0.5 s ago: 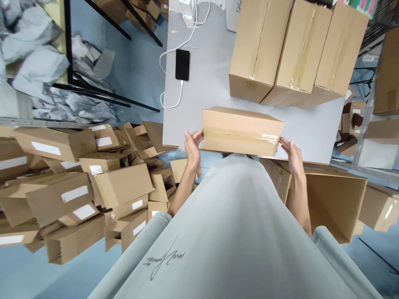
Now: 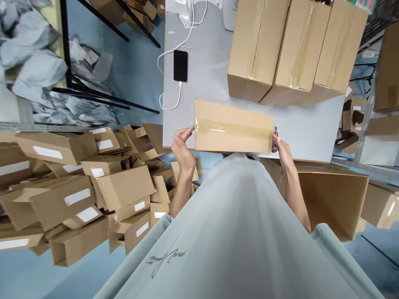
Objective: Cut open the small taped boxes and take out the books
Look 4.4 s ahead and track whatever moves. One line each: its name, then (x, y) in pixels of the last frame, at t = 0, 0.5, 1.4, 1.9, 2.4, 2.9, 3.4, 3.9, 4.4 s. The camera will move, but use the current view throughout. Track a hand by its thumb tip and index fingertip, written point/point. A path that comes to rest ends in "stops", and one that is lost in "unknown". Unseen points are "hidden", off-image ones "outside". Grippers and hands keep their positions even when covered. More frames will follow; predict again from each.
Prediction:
small taped cardboard box: (234, 127) (247, 128) (238, 133) (242, 141) (236, 136) (248, 136) (267, 138) (269, 135) (222, 121)
left hand: (170, 135)/(194, 126) (213, 122)/(201, 110) (206, 134)/(204, 128) (208, 147)/(208, 136) (216, 156)/(216, 165) (220, 134)/(214, 153) (233, 119)/(233, 126) (244, 131)/(243, 134) (186, 118)/(193, 125)
right hand: (277, 136)/(268, 132) (278, 134)/(273, 125) (261, 147)/(265, 139) (269, 143)/(270, 141) (263, 119)/(263, 115) (272, 122)/(272, 112) (290, 139)/(295, 128) (291, 140)/(290, 142) (247, 134)/(248, 133)

